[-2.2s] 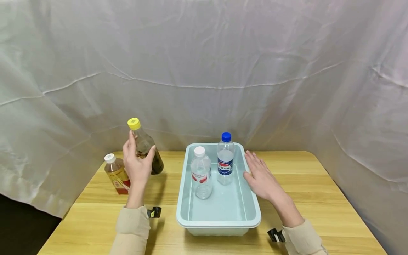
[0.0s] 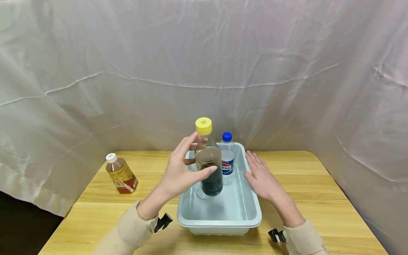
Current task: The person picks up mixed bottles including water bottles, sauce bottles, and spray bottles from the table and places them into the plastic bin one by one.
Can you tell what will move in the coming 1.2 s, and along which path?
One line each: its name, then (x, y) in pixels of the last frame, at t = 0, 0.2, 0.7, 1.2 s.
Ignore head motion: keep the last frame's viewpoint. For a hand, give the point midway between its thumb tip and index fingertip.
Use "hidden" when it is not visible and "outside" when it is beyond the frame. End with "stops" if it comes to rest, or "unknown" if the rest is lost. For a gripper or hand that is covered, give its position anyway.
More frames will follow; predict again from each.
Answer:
yellow-capped dark sauce bottle: (208, 162) (214, 166) (224, 172) (229, 172)
left hand: (210, 151) (218, 156) (229, 163) (233, 163)

